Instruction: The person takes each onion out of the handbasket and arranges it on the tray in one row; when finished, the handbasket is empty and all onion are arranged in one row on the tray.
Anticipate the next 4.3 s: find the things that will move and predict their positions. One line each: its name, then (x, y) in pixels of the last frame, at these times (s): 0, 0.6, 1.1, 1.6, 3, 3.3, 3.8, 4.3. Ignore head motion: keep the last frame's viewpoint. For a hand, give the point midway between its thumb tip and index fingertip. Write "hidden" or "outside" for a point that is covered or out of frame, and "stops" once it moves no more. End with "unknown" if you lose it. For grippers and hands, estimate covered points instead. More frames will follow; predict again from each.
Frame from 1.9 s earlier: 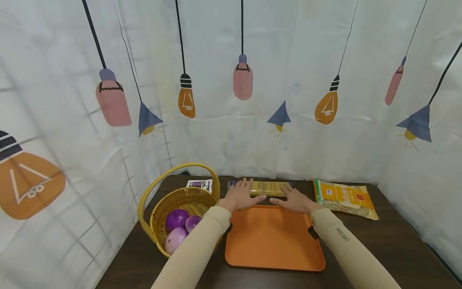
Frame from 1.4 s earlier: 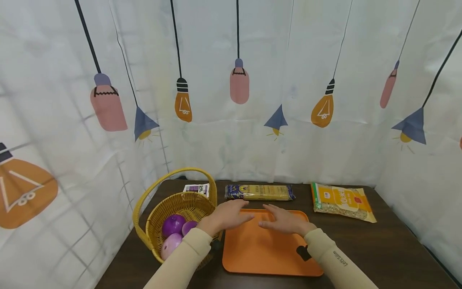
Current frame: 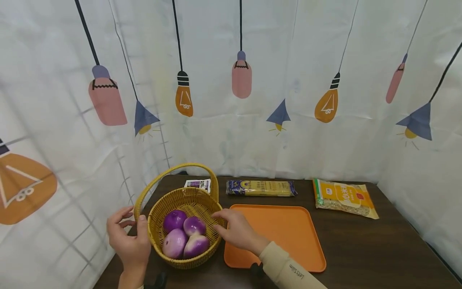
small white and purple onion: (194, 226) (194, 226) (194, 226) (199, 223) (210, 217) (218, 218) (227, 214) (242, 206)
left hand: (125, 215) (148, 228) (147, 229) (148, 224) (149, 227) (148, 224) (150, 229) (150, 230)
right hand: (203, 225) (195, 224) (185, 221) (184, 224) (198, 217) (206, 219) (217, 217) (233, 207)

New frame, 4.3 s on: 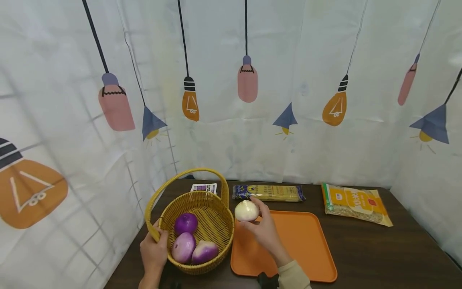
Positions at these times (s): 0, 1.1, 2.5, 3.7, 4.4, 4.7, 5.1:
small white and purple onion: (247, 211) (252, 225) (245, 225) stops
right hand: (239, 212) (244, 225) (237, 227) (244, 224) (230, 217) (215, 224) (200, 230)

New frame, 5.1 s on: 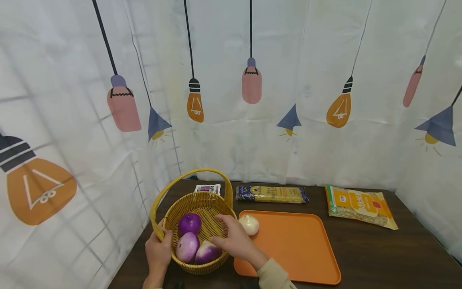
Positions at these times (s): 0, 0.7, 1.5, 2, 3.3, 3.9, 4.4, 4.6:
large white and purple onion: (208, 252) (208, 253) (206, 252) (207, 244) (232, 230) (250, 223) (262, 219) (265, 218)
right hand: (203, 230) (193, 243) (193, 256) (193, 247) (220, 231) (241, 224) (254, 219) (257, 218)

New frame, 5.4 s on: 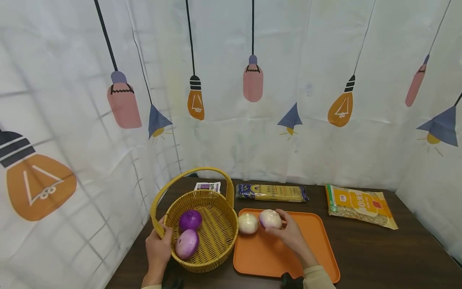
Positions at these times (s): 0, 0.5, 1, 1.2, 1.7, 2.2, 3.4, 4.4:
right hand: (265, 221) (267, 225) (266, 228) (267, 228) (266, 228) (267, 228) (271, 218) (226, 228)

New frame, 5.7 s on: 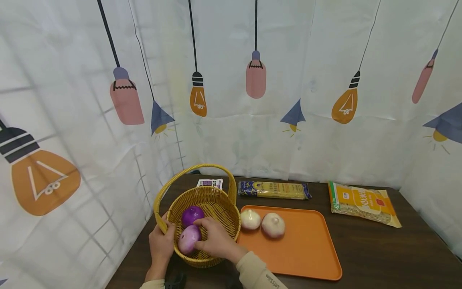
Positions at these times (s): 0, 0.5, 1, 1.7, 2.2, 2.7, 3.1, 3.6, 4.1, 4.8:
purple onion with lilac underside: (189, 239) (190, 241) (192, 242) (195, 242) (197, 237) (197, 234) (200, 233) (204, 230) (209, 229) (217, 226)
right hand: (185, 237) (184, 241) (186, 243) (186, 245) (185, 239) (182, 237) (185, 237) (190, 232) (194, 233) (203, 228)

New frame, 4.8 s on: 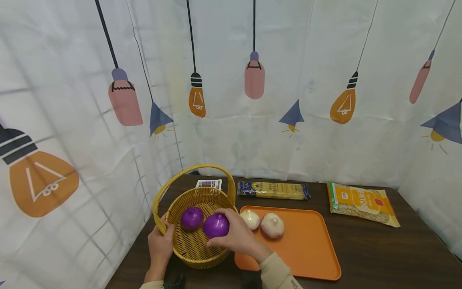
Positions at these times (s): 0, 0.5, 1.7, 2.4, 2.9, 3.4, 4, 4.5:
purple onion with lilac underside: (216, 226) (226, 226) (261, 227) (285, 225) (295, 225) (303, 227) (303, 230) (298, 229)
right hand: (203, 229) (210, 225) (250, 228) (278, 227) (288, 226) (296, 227) (299, 231) (295, 231)

